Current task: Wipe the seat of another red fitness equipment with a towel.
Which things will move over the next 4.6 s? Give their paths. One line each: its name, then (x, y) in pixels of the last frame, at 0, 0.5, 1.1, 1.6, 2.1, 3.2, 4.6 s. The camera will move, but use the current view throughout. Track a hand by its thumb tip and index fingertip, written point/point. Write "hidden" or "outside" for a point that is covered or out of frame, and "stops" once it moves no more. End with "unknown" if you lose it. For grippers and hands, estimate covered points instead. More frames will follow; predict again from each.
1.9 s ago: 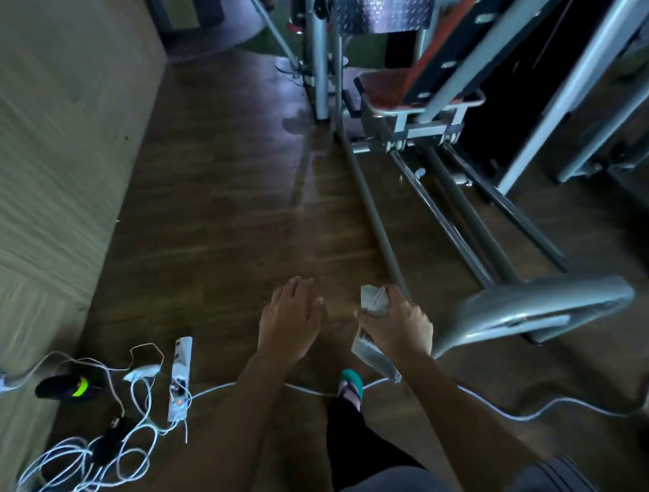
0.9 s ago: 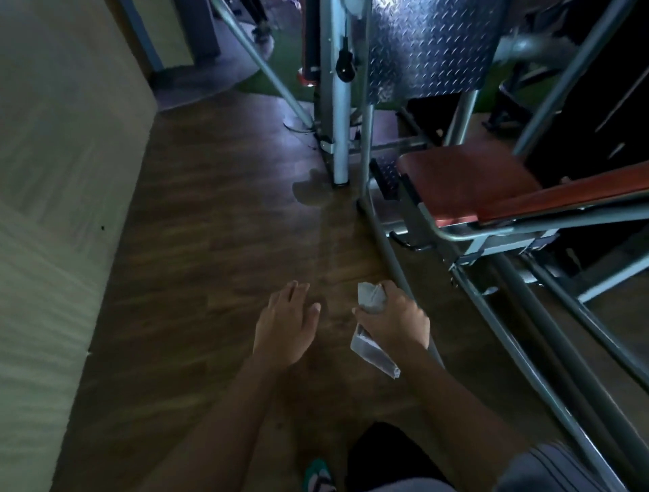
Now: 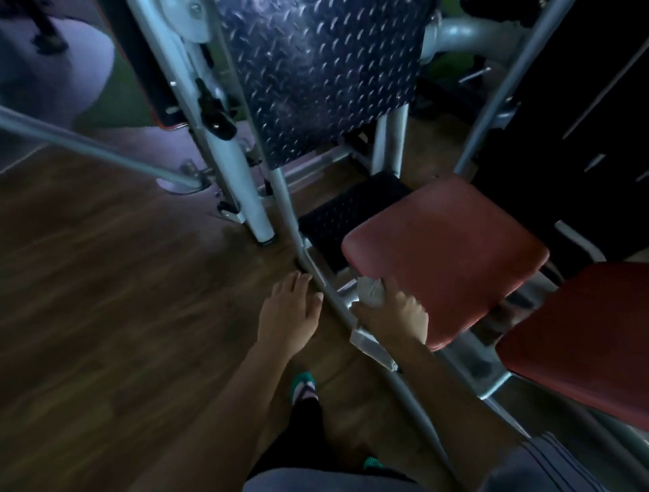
white folded towel: (372, 325) (423, 250) (464, 244) (483, 242) (496, 238) (476, 208) (458, 190)
left hand: (319, 291)/(308, 270) (392, 217)/(387, 206) (441, 220)/(445, 204) (463, 213)/(470, 199) (463, 212)/(471, 199) (442, 199)/(449, 185) (475, 194)/(476, 180)
right hand: (358, 303)/(380, 288) (420, 231)/(437, 227) (463, 232)/(487, 231) (478, 231)/(502, 230) (489, 232)/(509, 227) (482, 200)/(494, 198) (506, 243)/(529, 240)

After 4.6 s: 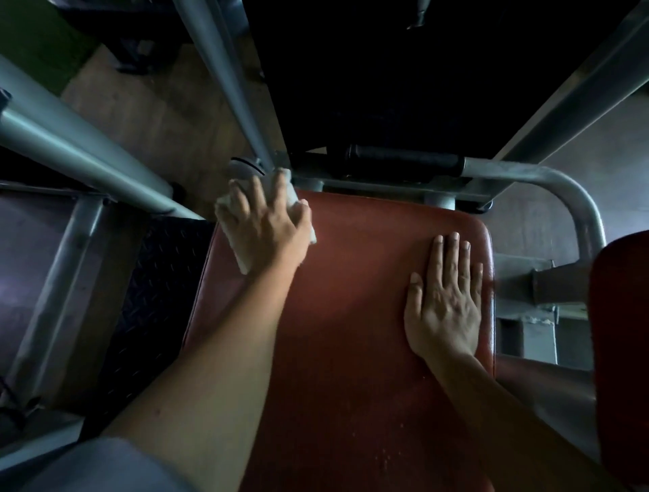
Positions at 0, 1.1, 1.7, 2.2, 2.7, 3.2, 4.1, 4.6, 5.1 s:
white folded towel: (268, 220) (215, 348) (220, 384) outside outside (304, 440) (419, 314) (399, 320) (344, 396)
left hand: (300, 207)/(282, 176) (245, 354)/(238, 307) (259, 390)/(249, 342) outside/(257, 455) outside (330, 482)/(358, 434) (437, 344)/(471, 316) (424, 352)/(450, 320) (307, 356)/(301, 304)
right hand: (419, 273)/(447, 236) (356, 367)/(378, 321) (351, 411)/(374, 358) (345, 472)/(375, 416) (367, 489)/(404, 436) (408, 450)/(438, 401) (422, 447)/(458, 407) (422, 447)/(457, 407) (393, 426)/(429, 379)

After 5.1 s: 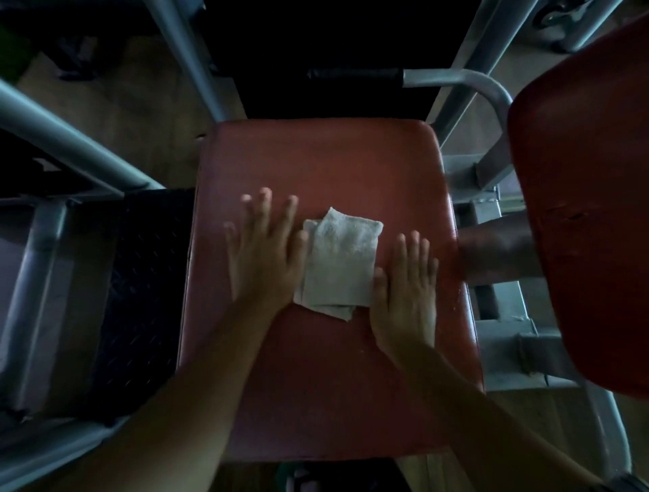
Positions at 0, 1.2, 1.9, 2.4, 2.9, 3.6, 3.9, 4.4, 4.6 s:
white folded towel: (339, 264) (413, 274) (434, 345) (309, 396) (402, 390) (322, 347) (305, 354) (203, 379) (198, 395)
left hand: (303, 232)/(290, 198) (261, 250)/(249, 215) (234, 364)/(220, 312) (227, 369)/(219, 320) (228, 368)/(217, 321) (329, 327)/(299, 285) (364, 347)/(339, 299) (245, 350)/(198, 318) (221, 359)/(166, 338)
right hand: (382, 268)/(405, 235) (388, 262)/(410, 227) (409, 340)/(426, 292) (275, 414)/(285, 352) (368, 392)/(381, 332) (400, 322)/(410, 278) (400, 326)/(407, 281) (314, 367)/(316, 315) (270, 395)/(272, 341)

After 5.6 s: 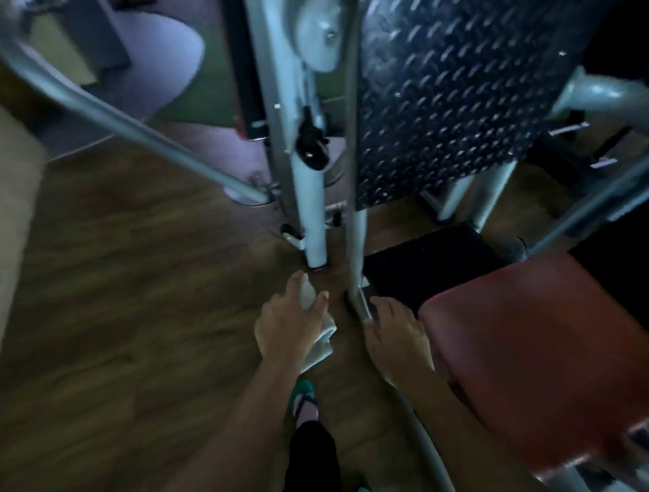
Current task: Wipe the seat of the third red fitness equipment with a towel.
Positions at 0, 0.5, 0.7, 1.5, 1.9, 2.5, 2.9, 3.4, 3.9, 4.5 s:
white folded towel: (312, 325) outside outside outside outside outside outside outside (80, 12) (182, 7)
left hand: (325, 290)/(304, 271) (55, 447)/(27, 430) outside outside outside outside outside outside (88, 0)/(97, 0) outside/(200, 0)
right hand: (367, 318)/(372, 304) (149, 436)/(160, 396) (19, 479)/(37, 438) outside outside outside outside (12, 45)/(30, 50) (96, 11)/(109, 14) (187, 14)/(196, 18)

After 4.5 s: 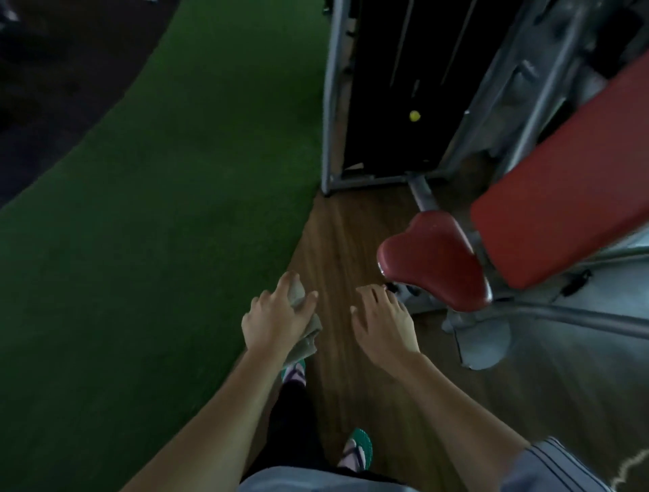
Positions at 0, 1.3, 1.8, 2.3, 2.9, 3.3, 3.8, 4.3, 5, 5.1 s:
white folded towel: (300, 322) (414, 237) (408, 236) (427, 229) (442, 218) (447, 219) (433, 242) (414, 256) (429, 250) (427, 249)
left hand: (313, 288)/(296, 272) (432, 244)/(429, 228) (423, 239)/(419, 226) (443, 238)/(447, 224) (455, 224)/(459, 216) (463, 222)/(464, 217) (448, 254)/(452, 243) (425, 270)/(433, 259) (411, 230)/(401, 223) (399, 236)/(388, 235)
right hand: (354, 307)/(359, 293) (448, 259)/(461, 252) (449, 259)/(461, 251) (455, 260)/(468, 254) (458, 261)/(472, 257) (460, 265)/(472, 260) (461, 268)/(473, 262) (460, 269)/(474, 262) (453, 249)/(461, 242) (433, 242)/(442, 233)

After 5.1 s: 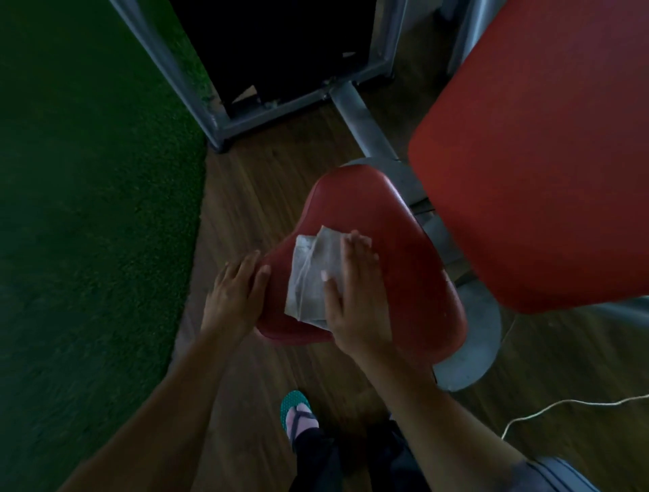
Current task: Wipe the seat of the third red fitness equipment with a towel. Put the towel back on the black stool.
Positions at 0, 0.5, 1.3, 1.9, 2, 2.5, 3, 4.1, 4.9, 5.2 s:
white folded towel: (322, 278) (351, 252) (383, 275) (398, 252) (412, 270) (382, 309) (407, 290) (265, 446) hidden hidden
left hand: (266, 262)/(260, 249) (269, 268)/(257, 252) (314, 266)/(298, 235) (314, 266)/(298, 235) (313, 266)/(298, 236) (311, 265)/(299, 234) (312, 265)/(299, 233) (102, 442)/(108, 388) unknown
right hand: (326, 271)/(348, 234) (326, 257)/(350, 220) (357, 276)/(381, 236) (375, 260)/(390, 223) (392, 276)/(407, 237) (352, 314)/(371, 278) (374, 280)/(412, 250) (215, 445)/(248, 406) unknown

